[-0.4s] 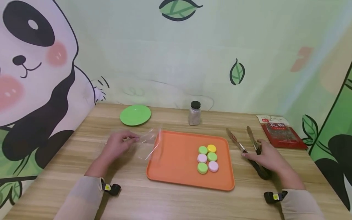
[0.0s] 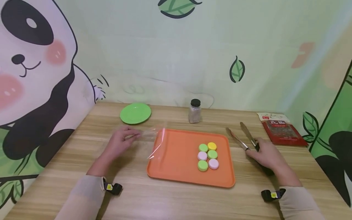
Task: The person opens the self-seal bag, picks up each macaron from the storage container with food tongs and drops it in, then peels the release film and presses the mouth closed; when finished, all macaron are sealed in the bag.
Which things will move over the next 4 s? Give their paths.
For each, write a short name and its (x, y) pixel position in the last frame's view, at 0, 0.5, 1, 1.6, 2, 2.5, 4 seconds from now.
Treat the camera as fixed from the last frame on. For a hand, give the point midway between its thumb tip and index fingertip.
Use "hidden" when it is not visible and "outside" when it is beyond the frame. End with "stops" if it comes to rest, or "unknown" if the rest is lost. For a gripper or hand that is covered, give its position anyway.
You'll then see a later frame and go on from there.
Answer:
clear self-seal plastic bag: (139, 143) (141, 143) (142, 143) (144, 143) (147, 146) (150, 138) (157, 142)
metal food tongs with black handle: (248, 145) (240, 137) (234, 137) (234, 138) (226, 141) (219, 137) (215, 143)
left hand: (141, 132) (143, 135) (145, 134) (145, 133) (147, 134) (150, 128) (154, 131)
right hand: (243, 142) (235, 139) (229, 140) (228, 141) (222, 144) (217, 139) (215, 144)

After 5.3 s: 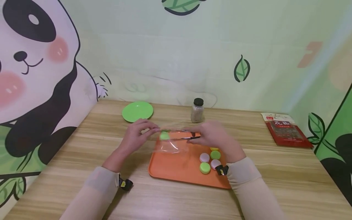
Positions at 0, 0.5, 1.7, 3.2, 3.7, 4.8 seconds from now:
metal food tongs with black handle: (181, 135) (170, 138) (177, 136) (227, 142) (230, 143) (231, 146)
green macaron: (165, 136) (156, 138) (145, 145) hidden hidden hidden
right hand: (183, 136) (173, 137) (182, 136) (225, 144) (229, 147) (231, 148)

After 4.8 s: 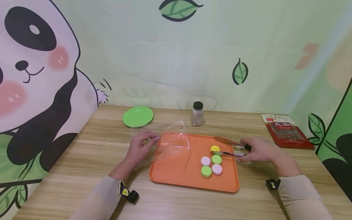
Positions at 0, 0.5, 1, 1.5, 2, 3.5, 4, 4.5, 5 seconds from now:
metal food tongs with black handle: (232, 149) (232, 148) (233, 147) (232, 145) (231, 145) (193, 138) (174, 143) (168, 146) (166, 147)
yellow macaron: (215, 149) (216, 149) (217, 144) (215, 142) (214, 141) (177, 136) (158, 144) (153, 147) (151, 149)
right hand: (232, 151) (232, 151) (233, 151) (232, 149) (232, 149) (199, 142) (182, 146) (176, 147) (176, 148)

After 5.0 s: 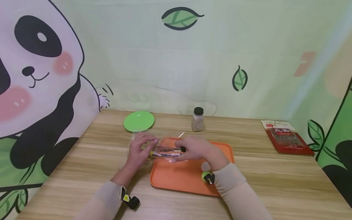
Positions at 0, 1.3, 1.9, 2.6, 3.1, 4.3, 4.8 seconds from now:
metal food tongs with black handle: (167, 152) (174, 147) (186, 148) (209, 152) (217, 158) (221, 158) (221, 154)
pink macaron: (206, 167) (206, 167) (206, 167) (206, 167) (206, 167) (205, 162) (206, 157)
right hand: (177, 153) (180, 150) (189, 150) (212, 155) (220, 159) (224, 159) (223, 156)

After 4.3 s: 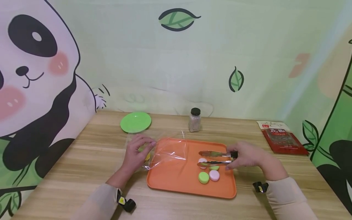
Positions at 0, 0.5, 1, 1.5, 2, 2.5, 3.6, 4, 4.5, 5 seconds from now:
metal food tongs with black handle: (218, 158) (217, 154) (218, 153) (217, 155) (217, 155) (215, 153) (167, 150) (165, 152) (167, 152) (170, 150)
pink macaron: (202, 163) (203, 157) (203, 156) (203, 155) (203, 155) (199, 152) (154, 151) (156, 155) (158, 161) (158, 160)
right hand: (221, 160) (220, 156) (221, 155) (220, 157) (221, 157) (216, 156) (176, 151) (174, 153) (175, 152) (178, 152)

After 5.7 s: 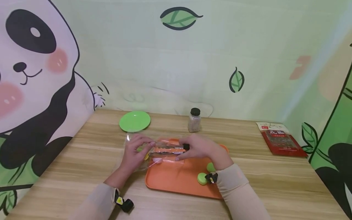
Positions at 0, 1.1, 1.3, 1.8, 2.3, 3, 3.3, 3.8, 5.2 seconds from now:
metal food tongs with black handle: (169, 150) (173, 149) (176, 148) (191, 150) (212, 171) (216, 167) (216, 167) (216, 167) (200, 145)
green macaron: (202, 178) (202, 178) (202, 178) (202, 178) (202, 178) (202, 169) (202, 168) (202, 168) (185, 144)
right hand: (178, 152) (181, 151) (183, 152) (196, 153) (216, 170) (221, 168) (220, 168) (220, 168) (205, 150)

